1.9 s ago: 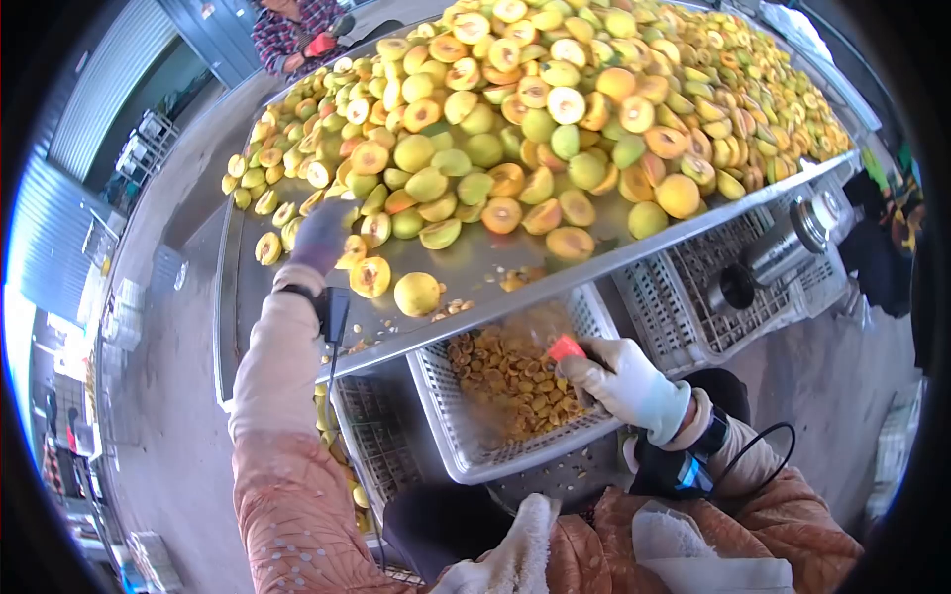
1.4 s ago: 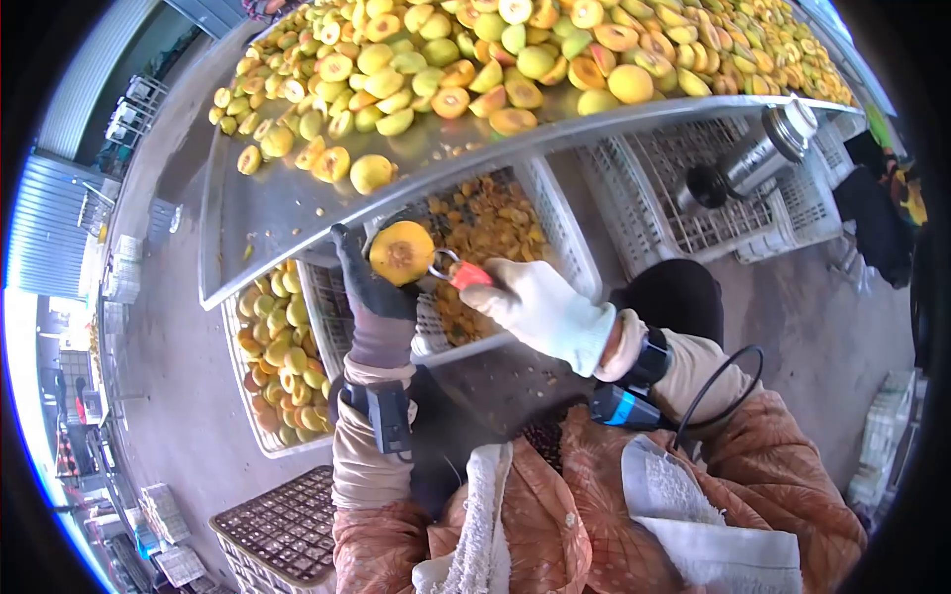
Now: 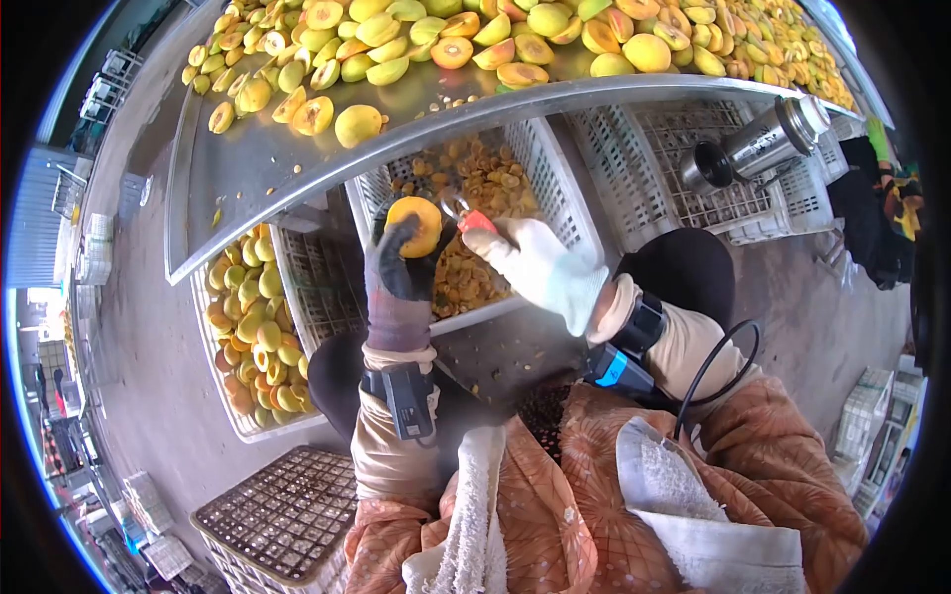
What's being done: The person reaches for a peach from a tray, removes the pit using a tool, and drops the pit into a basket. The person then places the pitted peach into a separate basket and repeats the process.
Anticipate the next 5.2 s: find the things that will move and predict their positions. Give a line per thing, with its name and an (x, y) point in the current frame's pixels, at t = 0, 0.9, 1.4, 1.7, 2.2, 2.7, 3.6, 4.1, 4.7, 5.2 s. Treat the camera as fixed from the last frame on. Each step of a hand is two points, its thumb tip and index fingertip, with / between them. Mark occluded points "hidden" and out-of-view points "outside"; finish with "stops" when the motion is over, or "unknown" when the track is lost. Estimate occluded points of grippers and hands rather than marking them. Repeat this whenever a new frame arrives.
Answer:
red-handled pitting tool: (473, 221) (458, 249) (440, 274) (446, 285) (486, 249) (499, 209) (477, 251) (463, 286) (447, 288) (483, 239)
yellow-orange peach half: (415, 226) (430, 236) (420, 250) (426, 241) hidden hidden hidden hidden hidden hidden
yellow-green peach half: (388, 71) (388, 71) (388, 71) (388, 71) (388, 71) (400, 112) (440, 237) (439, 266) (436, 255) (263, 284)
left hand: (429, 231)/(404, 206) (426, 225)/(415, 206) (364, 222)/(405, 222) (360, 204)/(400, 215) (212, 190)/(206, 190) (412, 70)/(396, 82) (383, 225)/(421, 209) (376, 226)/(441, 223) (399, 223)/(427, 215) (224, 272)/(258, 249)
right hand: (465, 232)/(486, 246) (451, 263)/(464, 273) (429, 288)/(439, 299) (460, 258)/(482, 324) (486, 261)/(511, 253) (499, 231)/(523, 230) (473, 270)/(480, 268) (458, 299)/(483, 322) (450, 297)/(473, 339) (485, 240)/(503, 278)

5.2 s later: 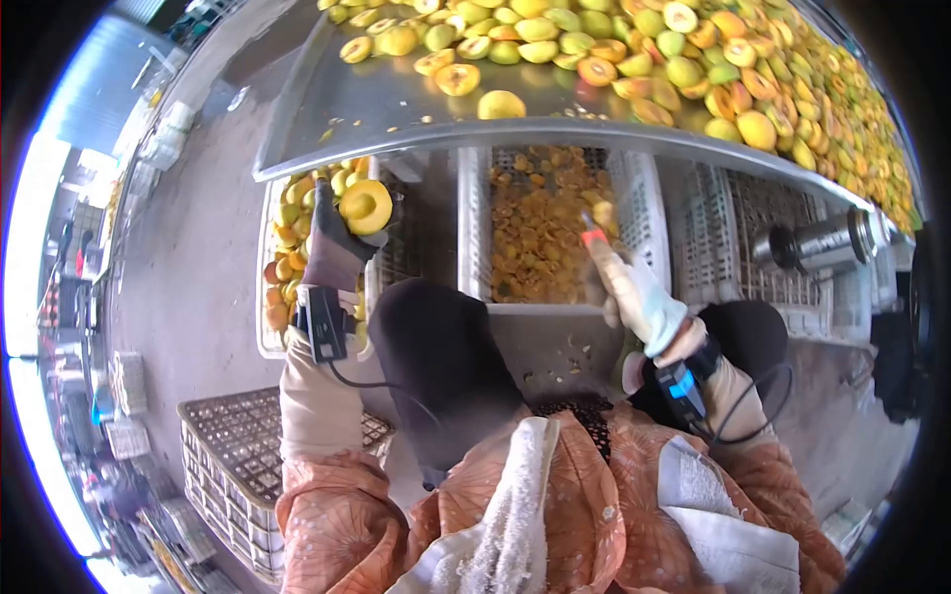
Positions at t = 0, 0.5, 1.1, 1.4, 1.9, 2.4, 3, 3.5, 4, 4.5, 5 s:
red-handled pitting tool: (593, 236) (590, 254) (540, 230) (531, 232) (533, 236) (566, 238) (583, 241) (573, 249) (582, 258) (579, 254) (605, 253)
yellow-green peach half: (366, 206) (297, 220) hidden hidden hidden hidden hidden hidden hidden hidden hidden
left hand: (334, 181)/(372, 174) (291, 222)/(290, 217) (275, 179)/(271, 174) (283, 174)/(276, 161) (305, 209)/(306, 203) (289, 218)/(289, 214) (320, 202)/(311, 192) (326, 201)/(322, 186) (351, 240)/(346, 213) (354, 226)/(358, 211) (306, 208)/(295, 202)
right hand: (599, 235)/(594, 277) (585, 257)/(596, 275) (527, 232)/(552, 253) (518, 233)/(544, 257) (522, 240)/(541, 261) (555, 243)/(570, 262) (571, 247)/(585, 267) (563, 252)/(579, 272) (574, 261)/(585, 280) (566, 260)/(577, 273) (591, 262)/(602, 276)

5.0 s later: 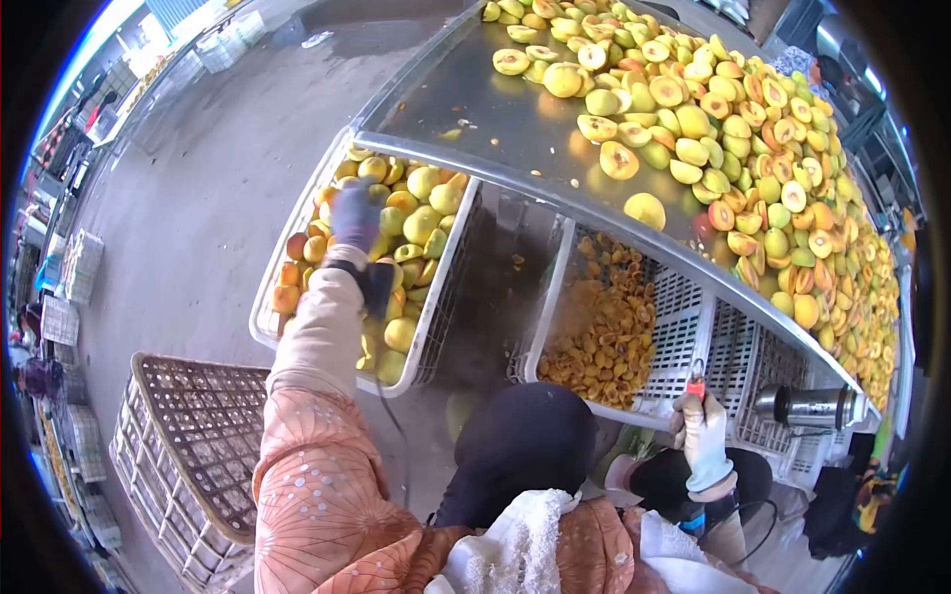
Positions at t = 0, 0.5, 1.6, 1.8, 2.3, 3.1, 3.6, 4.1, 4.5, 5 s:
red-handled pitting tool: (695, 388) (702, 377) (736, 366) (796, 337) (815, 343) (705, 405) (707, 408) (698, 421) (705, 411) (686, 355)
orange blushed peach half: (721, 215) (721, 215) (721, 215) (721, 215) (726, 216) (678, 364) (698, 375) (691, 381) (694, 339) hidden
left hand: (385, 199)/(374, 184) (316, 180)/(316, 172) (363, 166)/(361, 160) (419, 98)/(410, 78) (737, 229)/(720, 213) (714, 327)/(688, 321) (724, 373)/(709, 332) (719, 352)/(706, 365) (687, 295)/(700, 302) (405, 192)/(400, 191)
right hand: (687, 394)/(679, 403) (693, 381)/(690, 392) (730, 375)/(726, 379) (789, 348)/(771, 354) (818, 351)/(798, 344) (708, 422)/(686, 408) (717, 419)/(684, 411) (712, 426)/(669, 455) (721, 408)/(686, 451) (678, 366)/(683, 360)

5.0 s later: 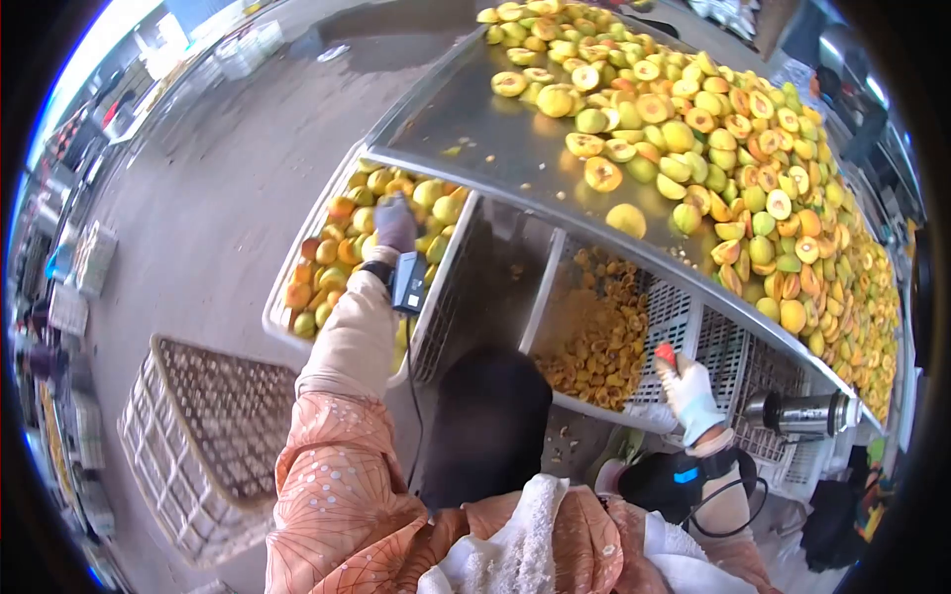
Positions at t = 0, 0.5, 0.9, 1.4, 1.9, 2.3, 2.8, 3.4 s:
red-handled pitting tool: (664, 353) (686, 348) (742, 348) (762, 364) (764, 364) (739, 363) (695, 354) (667, 354)
yellow peach half: hidden hidden hidden hidden hidden (725, 295) (681, 325) (682, 331)
left hand: (410, 202)/(406, 201) (369, 152)/(344, 145) (679, 150)/(672, 136) (699, 214)/(707, 189) (693, 212)/(706, 194) (733, 285)/(734, 283) (689, 333)/(689, 286) (685, 309)/(683, 301)
right hand: (656, 363)/(663, 359) (681, 361)/(687, 366) (740, 362)/(733, 363) (765, 376)/(749, 380) (765, 380)/(752, 372) (737, 378)/(726, 380) (700, 362)/(680, 365) (671, 355)/(643, 366)

